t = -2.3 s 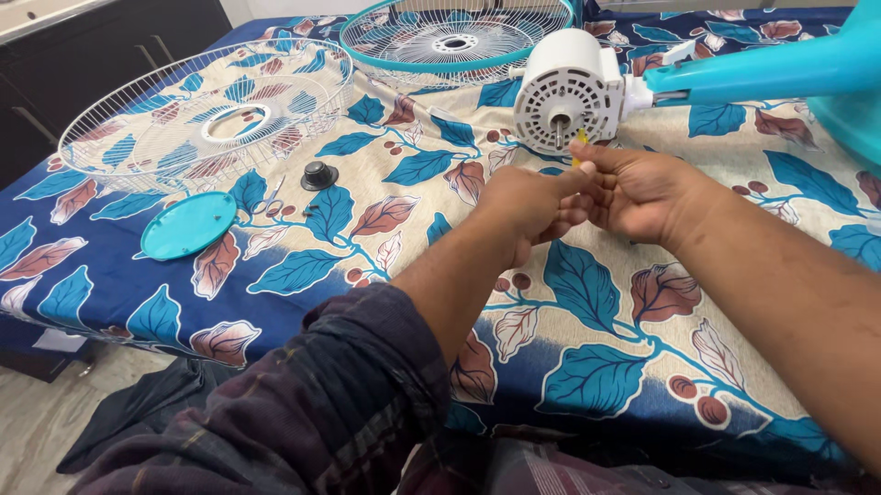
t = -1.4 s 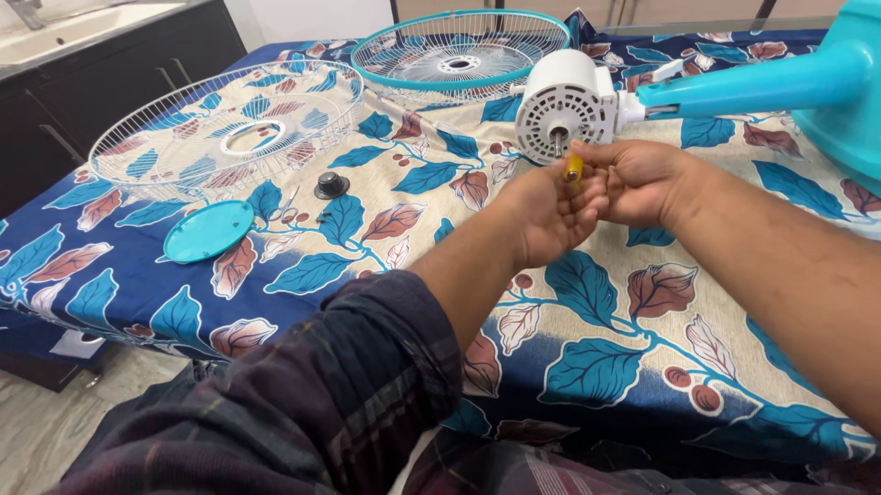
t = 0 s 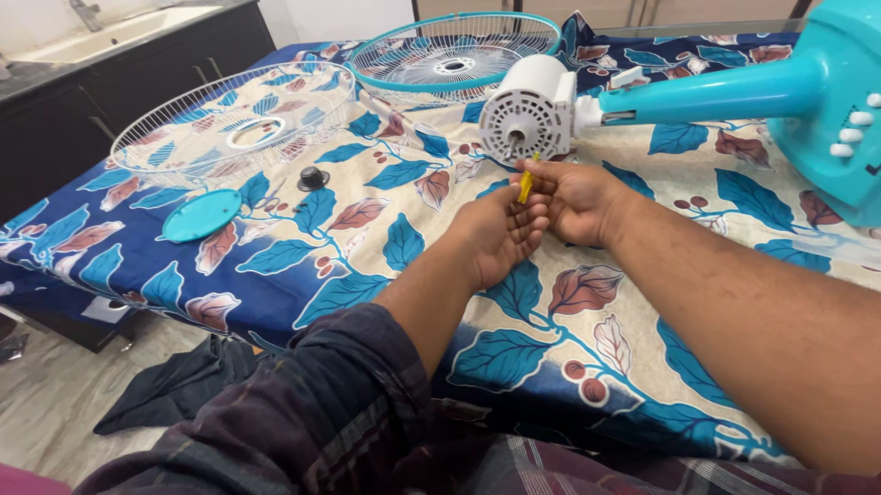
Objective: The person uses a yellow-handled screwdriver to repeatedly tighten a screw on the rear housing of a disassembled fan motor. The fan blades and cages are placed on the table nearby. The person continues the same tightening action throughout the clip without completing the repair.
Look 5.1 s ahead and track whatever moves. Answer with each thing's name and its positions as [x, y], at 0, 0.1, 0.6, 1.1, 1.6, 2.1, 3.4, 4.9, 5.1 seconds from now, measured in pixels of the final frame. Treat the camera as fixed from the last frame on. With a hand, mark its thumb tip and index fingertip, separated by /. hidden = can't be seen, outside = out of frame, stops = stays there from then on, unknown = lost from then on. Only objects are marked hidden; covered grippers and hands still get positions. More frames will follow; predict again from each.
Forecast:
yellow-handled screwdriver: [526, 183] [529, 183] [530, 174] [514, 162] [526, 155] [528, 165] [536, 161] stops
left hand: [516, 183]/[536, 202] [518, 186]/[538, 203] [520, 185]/[538, 203] [516, 179]/[516, 194] [519, 169]/[504, 169] [519, 180]/[508, 168] [532, 170]/[540, 166] [536, 168]/[554, 165] [549, 166]/[560, 173]
right hand: [528, 159]/[516, 168] [532, 159]/[518, 166] [534, 157]/[520, 165] [528, 147]/[507, 169] [545, 133]/[530, 142] [540, 146]/[533, 154] [541, 137]/[521, 152] [549, 140]/[534, 153] [539, 136]/[523, 156]

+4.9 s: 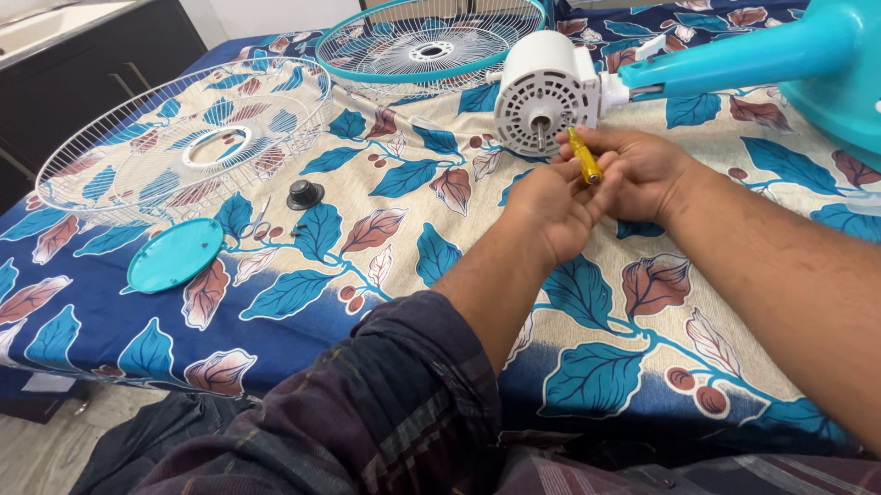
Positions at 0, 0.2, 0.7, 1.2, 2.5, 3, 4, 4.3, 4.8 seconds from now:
yellow-handled screwdriver: [581, 153] [572, 149] [573, 161] [573, 163] [618, 106] [621, 103] [626, 102] [620, 131] [568, 175]
left hand: [574, 157]/[592, 153] [584, 154]/[596, 161] [580, 145]/[599, 164] [579, 153]/[592, 168] [557, 135]/[539, 148] [560, 133]/[543, 148] [555, 134]/[548, 150] [559, 131]/[545, 148] [532, 130]/[526, 146]
right hand: [584, 125]/[566, 142] [572, 122]/[554, 145] [576, 143]/[568, 161] [570, 139]/[562, 155] [618, 114]/[605, 100] [618, 105]/[617, 100] [603, 115]/[604, 102] [596, 136]/[597, 125] [562, 143]/[557, 157]

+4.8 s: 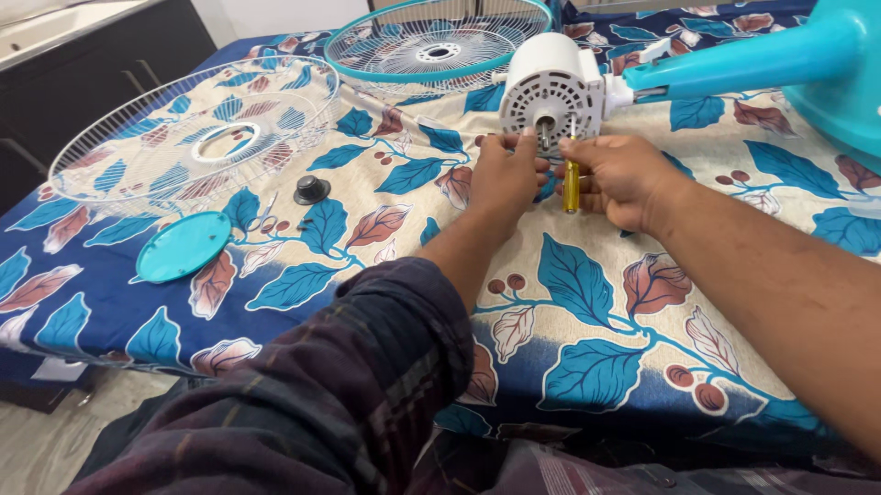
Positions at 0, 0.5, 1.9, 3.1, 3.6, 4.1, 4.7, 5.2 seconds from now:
yellow-handled screwdriver: [571, 173] [567, 174] [572, 160] [581, 153] stops
left hand: [535, 127]/[529, 144] [591, 207]/[555, 180] [591, 198]/[562, 165] [597, 191]/[572, 157] [602, 187]/[580, 147] [599, 186]/[572, 149] [601, 183]/[571, 146] [598, 186]/[566, 154]
right hand: [566, 141]/[560, 155] [562, 135]/[556, 158] [579, 146]/[553, 152] [587, 135]/[568, 150] [598, 130]/[569, 154] [591, 139]/[569, 151] [604, 147]/[573, 155] [588, 134]/[571, 145]

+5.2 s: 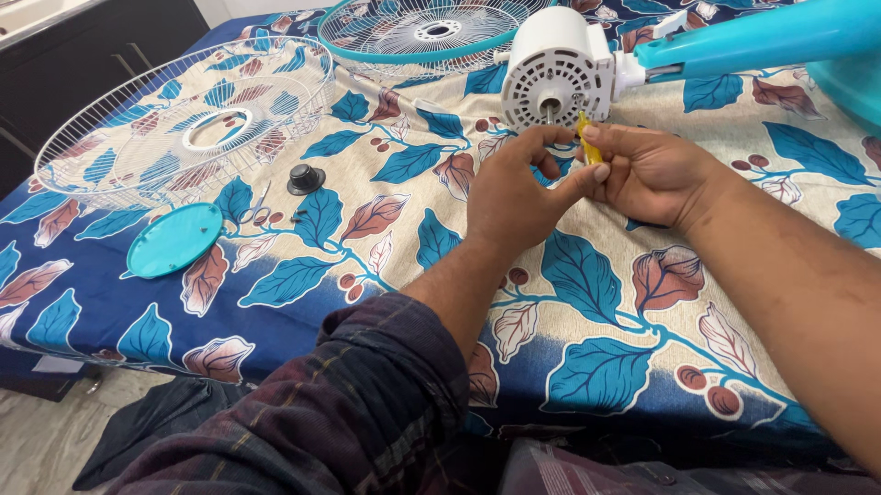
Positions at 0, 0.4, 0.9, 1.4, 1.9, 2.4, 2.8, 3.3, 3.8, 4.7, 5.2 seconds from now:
yellow-handled screwdriver: [586, 139] [585, 141] [582, 139] [585, 141] [581, 138] [595, 143] [634, 104] [625, 81] [619, 120] [629, 86] [628, 78]
left hand: [601, 176]/[567, 142] [602, 179]/[566, 142] [603, 179]/[569, 135] [603, 183]/[569, 139] [604, 180]/[565, 137] [593, 175]/[551, 146] [563, 154]/[538, 151] stops
right hand: [591, 120]/[574, 131] [591, 113]/[569, 135] [607, 132]/[573, 141] [593, 123]/[576, 136] [602, 132]/[573, 142] [594, 132]/[565, 113] [612, 110]/[623, 95] [620, 96]/[623, 80] [594, 133]/[597, 136] [623, 98]/[625, 77] [620, 85]/[628, 78]

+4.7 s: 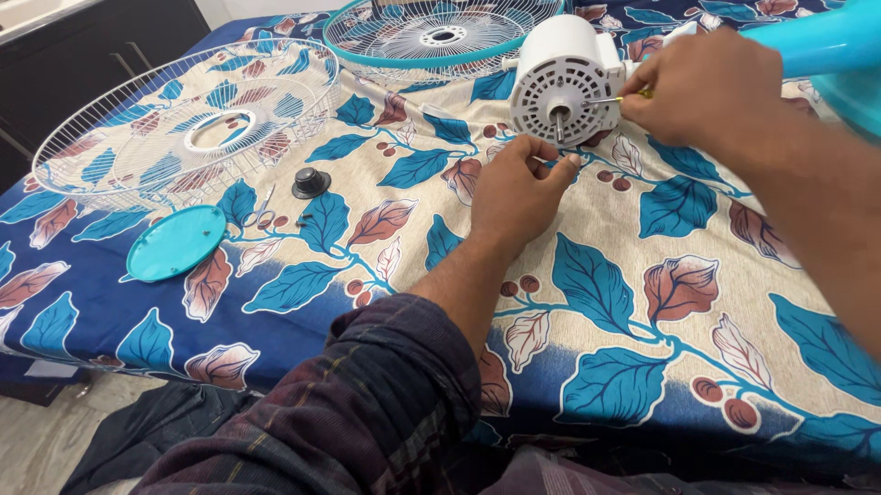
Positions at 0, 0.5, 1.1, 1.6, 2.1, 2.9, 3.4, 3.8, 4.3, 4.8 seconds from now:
yellow-handled screwdriver: [639, 96] [637, 88] [633, 100] [577, 134] [585, 158] [589, 148] stops
left hand: [576, 162]/[551, 161] [576, 163]/[549, 162] [576, 162]/[550, 162] [602, 188]/[548, 139] [605, 202]/[566, 149] [605, 183]/[559, 148] [604, 180]/[552, 145] stops
right hand: [633, 108]/[634, 88] [630, 94]/[637, 88] [625, 107]/[627, 107] [589, 117]/[564, 125] [596, 138]/[565, 145] [596, 121]/[572, 138] [615, 139]/[579, 149] [610, 141]/[576, 150] [593, 122]/[571, 131] [619, 141]/[593, 151]

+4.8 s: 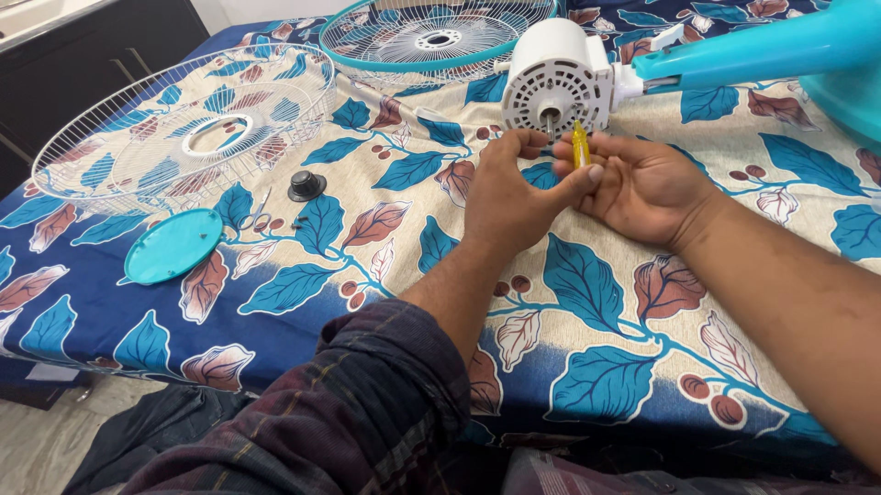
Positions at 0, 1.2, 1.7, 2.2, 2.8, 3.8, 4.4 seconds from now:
yellow-handled screwdriver: [580, 144] [581, 145] [582, 144] [587, 148] [581, 144] [586, 145] [608, 163]
left hand: [595, 177]/[541, 146] [595, 177]/[580, 163] [599, 182]/[592, 149] [603, 182]/[586, 151] [595, 173]/[569, 159] [599, 183]/[594, 158] [581, 155]/[556, 171]
right hand: [611, 143]/[586, 152] [598, 149]/[564, 148] [588, 137]/[561, 144] [599, 129]/[570, 142] [595, 136]/[565, 141] [592, 123]/[560, 141] [610, 157]/[601, 149]

